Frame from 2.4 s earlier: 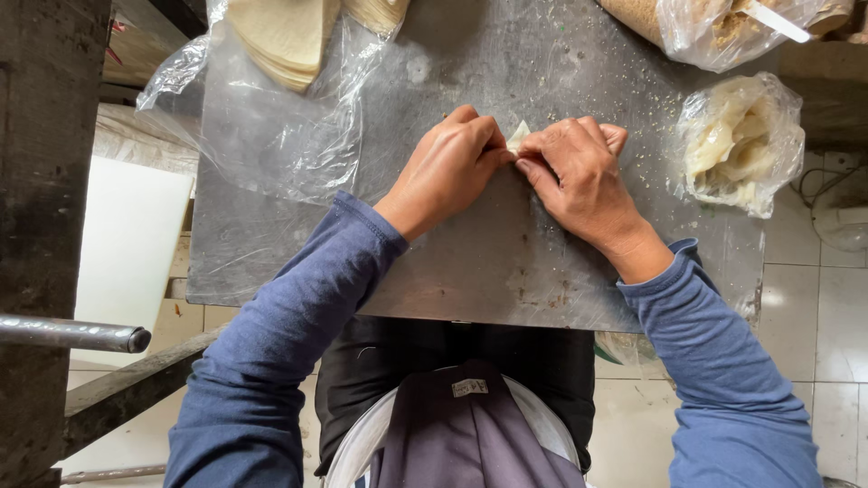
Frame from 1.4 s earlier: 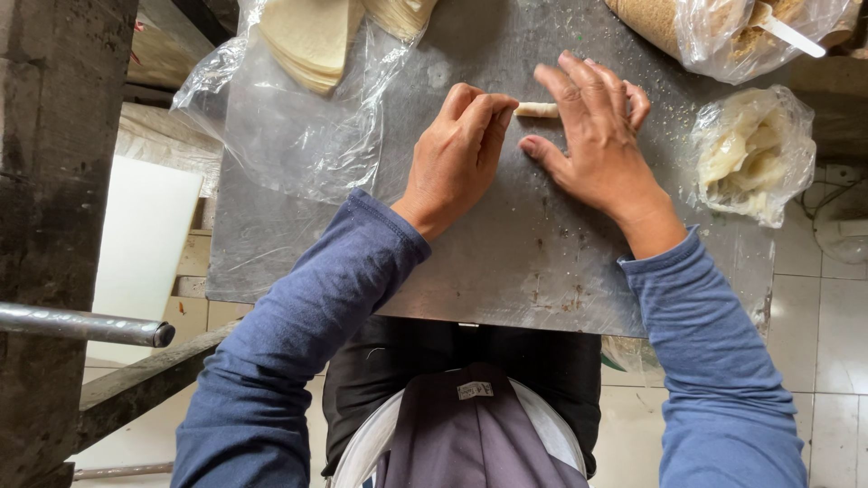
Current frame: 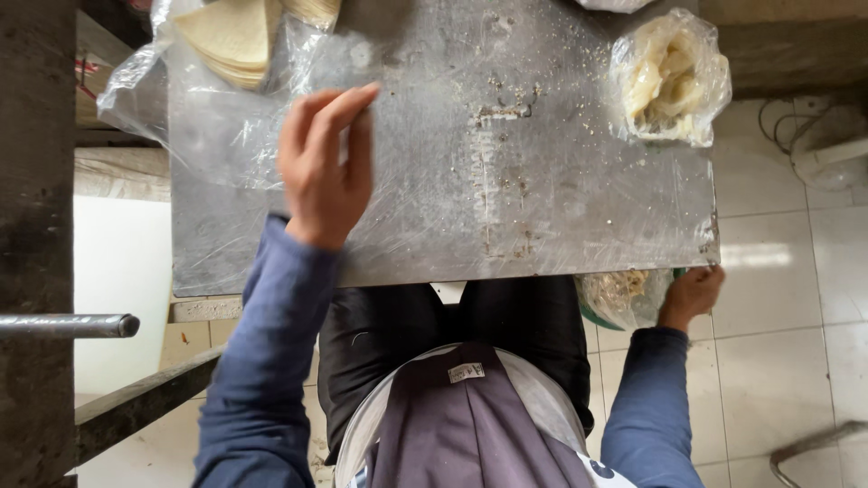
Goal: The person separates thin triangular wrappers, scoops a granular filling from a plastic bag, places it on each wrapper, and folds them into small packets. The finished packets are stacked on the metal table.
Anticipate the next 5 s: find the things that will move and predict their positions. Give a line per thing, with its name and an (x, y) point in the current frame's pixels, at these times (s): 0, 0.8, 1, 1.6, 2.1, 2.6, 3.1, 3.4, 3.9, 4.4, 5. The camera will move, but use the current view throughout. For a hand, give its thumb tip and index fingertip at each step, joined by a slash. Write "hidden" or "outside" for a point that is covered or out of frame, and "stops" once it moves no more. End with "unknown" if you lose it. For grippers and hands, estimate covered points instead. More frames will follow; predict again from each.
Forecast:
stack of triangular wrappers: (231, 38) (231, 38) (231, 38) (234, 9) (240, 14) (210, 118) (371, 131) (432, 73) (430, 84) (427, 93) (438, 97)
clear plastic wrapper bag: (224, 95) (224, 95) (224, 95) (241, 63) (246, 68) (248, 35) (248, 35) (248, 35) (248, 35) (259, 14) (272, 15)
left hand: (362, 116)/(365, 96) (213, 109)/(195, 97) (237, 90)/(233, 75) (254, 48)/(246, 46) (205, 19)/(209, 15) (154, 88)/(153, 66) (314, 55)/(320, 36) (406, 36)/(401, 27) (440, 74)/(436, 50) (177, 27)/(140, 26) (245, 77)/(229, 90)
right hand: (707, 259)/(718, 250) (464, 91)/(464, 86) (423, 105)/(417, 97) (425, 106)/(419, 95) (427, 105)/(421, 96) (432, 99)/(426, 89) (438, 98)/(436, 78) (440, 86)/(452, 53) (429, 133)/(431, 71) (419, 138)/(414, 88) (268, 78)/(301, 71)

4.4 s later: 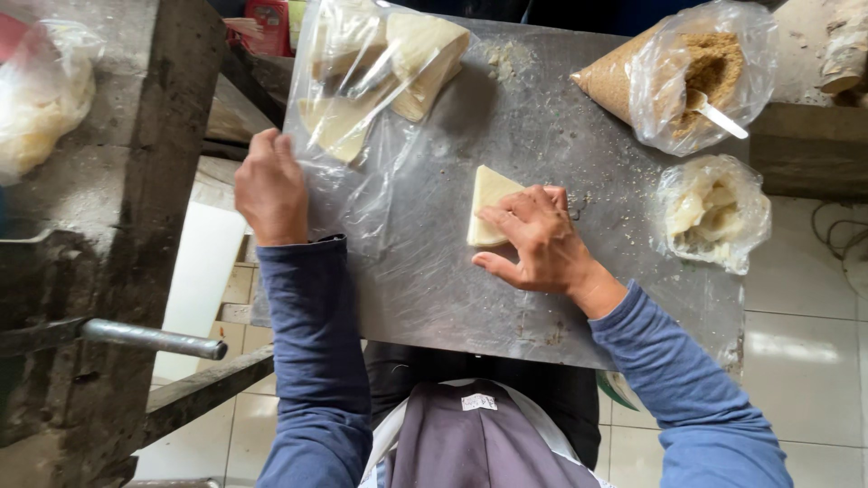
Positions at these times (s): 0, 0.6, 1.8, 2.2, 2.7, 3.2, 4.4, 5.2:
stack of triangular wrappers: (494, 206) (503, 208) (503, 208) (500, 210) (503, 208) (514, 153) (507, 170) (513, 182)
clear plastic wrapper bag: (359, 115) (368, 112) (379, 97) stops
left hand: (296, 130)/(264, 122) (337, 163)/(321, 172) (258, 130)/(271, 123) (461, 147)/(472, 139) (459, 184)/(463, 174) (492, 182)/(505, 167) (496, 182)/(497, 175) (503, 193)/(507, 183)
right hand: (484, 254)/(486, 212) (359, 172)/(386, 167) (522, 140)/(503, 137) (512, 246)/(507, 227) (520, 238)/(513, 220) (527, 173)/(531, 154) (522, 186)/(524, 176) (532, 187)/(533, 185)

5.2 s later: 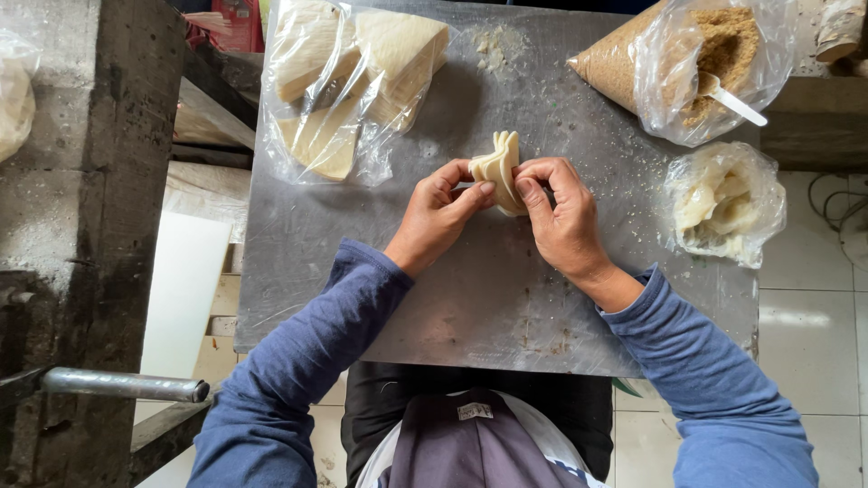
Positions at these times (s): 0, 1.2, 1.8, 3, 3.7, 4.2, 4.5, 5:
stack of triangular wrappers: (499, 172) (460, 156) (458, 156) (449, 152) (446, 154) (445, 159) (446, 158) (464, 180)
thin triangular wrapper: hidden (569, 42) (482, 83) (485, 100) (485, 100) hidden hidden hidden
thin triangular wrapper: hidden hidden hidden hidden (559, 44) (483, 100) (483, 107) (483, 138)
left hand: (489, 186)/(494, 174) (438, 157)/(435, 148) (437, 153)/(436, 146) (448, 151)/(444, 144) (425, 150)/(421, 145) (425, 150)/(419, 147) (427, 151)/(421, 146) (450, 178)/(453, 172)
right hand: (520, 178)/(521, 176) (583, 25)/(579, 24) (478, 117)/(471, 100) (462, 160)/(465, 141) (583, 35)/(583, 28) (486, 133)/(476, 116) (485, 144)/(475, 125) (469, 203)/(474, 169)

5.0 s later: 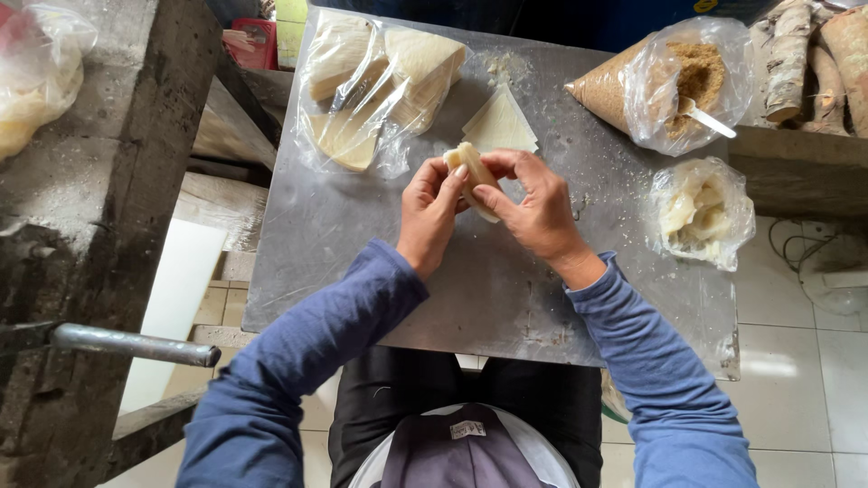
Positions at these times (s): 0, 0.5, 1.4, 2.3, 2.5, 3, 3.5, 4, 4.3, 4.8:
stack of triangular wrappers: (473, 176) (463, 199) (474, 183) (459, 192) (460, 192) (460, 188) (461, 188) (459, 186) (457, 185) (468, 177)
thin triangular wrapper: hidden hidden (530, 143) (493, 129) stops
left hand: (461, 171)/(464, 168) (462, 187)/(453, 180) (452, 175)/(444, 176) (449, 173)/(439, 173) stops
right hand: (480, 190)/(485, 159) (474, 199)/(477, 180) (555, 133)/(553, 127) (488, 162)/(478, 153) (499, 148)/(492, 144) (516, 101)/(518, 107) (497, 147)/(488, 139) (487, 150)/(484, 135) (469, 184)/(469, 171) (570, 104)/(567, 104)

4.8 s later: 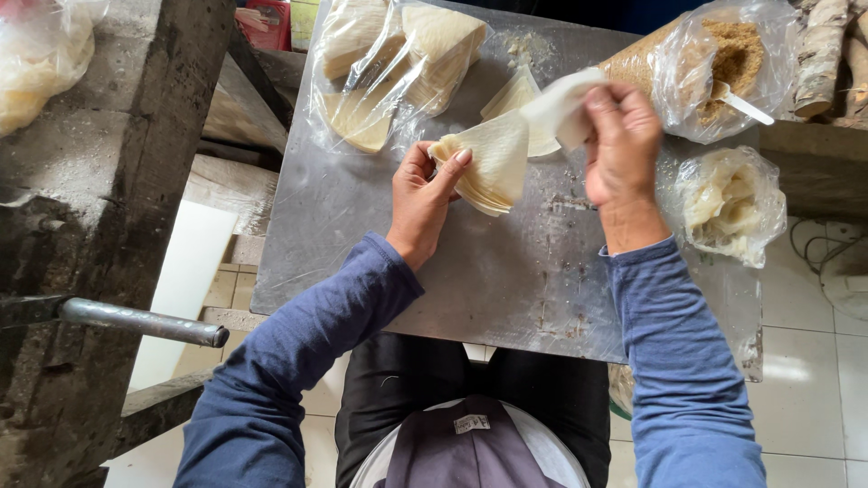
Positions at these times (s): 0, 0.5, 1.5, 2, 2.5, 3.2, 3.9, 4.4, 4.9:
stack of triangular wrappers: (486, 165) (473, 176) (474, 171) (479, 179) (479, 183) (468, 175) stops
thin triangular wrapper: (563, 106) (514, 118) (522, 118) (522, 118) (522, 118) hidden hidden hidden hidden
thin triangular wrapper: hidden hidden hidden hidden (502, 157) (516, 129) stops
left hand: (462, 154)/(455, 155) (461, 154)/(454, 156) (471, 162)/(468, 156) (477, 167)/(467, 161) (473, 167)/(464, 162) (457, 156)/(449, 154) (465, 158)/(461, 155) (469, 166)/(469, 156) (458, 159)/(457, 153)
right hand: (596, 93)/(593, 93) (523, 139)/(514, 131) (483, 182)/(490, 152) (496, 168)/(494, 162) (514, 152)/(510, 147) (512, 158)/(505, 150) (513, 152)/(509, 142) (486, 180)/(490, 159) (559, 128)/(555, 121)

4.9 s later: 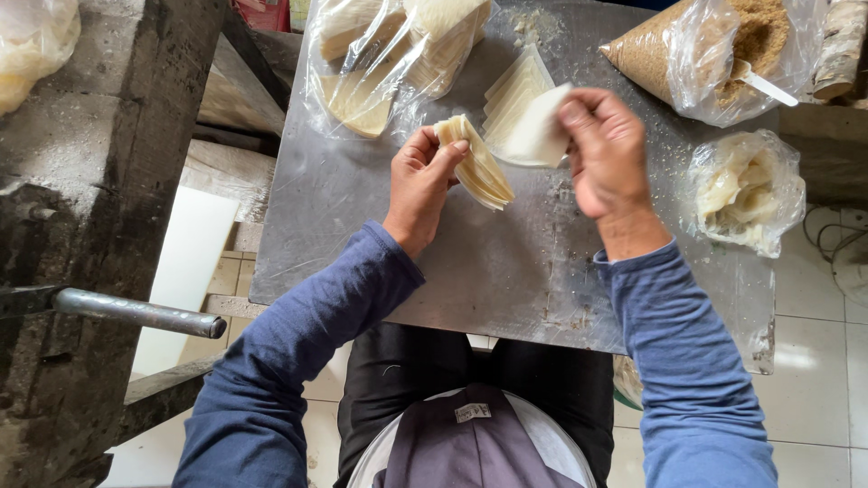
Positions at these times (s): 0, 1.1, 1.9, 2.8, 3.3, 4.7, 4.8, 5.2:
thin triangular wrapper: (540, 126) (522, 121) (527, 113) hidden hidden hidden hidden hidden
thin triangular wrapper: hidden hidden (504, 160) (518, 132) (524, 129) (528, 146) (528, 146) hidden
thin triangular wrapper: hidden hidden hidden hidden hidden (582, 118) (615, 103) (518, 147)
left hand: (462, 143)/(461, 137) (459, 140)/(458, 135) (482, 156)/(477, 149) (455, 139)/(453, 135) (459, 139)/(457, 133) (467, 142)/(465, 136) (463, 140)/(462, 135) (459, 138)/(456, 135)
right hand: (569, 111)/(565, 104) (513, 159)/(506, 150) (506, 159)/(506, 151) (527, 149)/(517, 145) (515, 174)/(508, 170) (617, 105)/(617, 95) (632, 93)/(634, 84) (527, 167)/(516, 160)

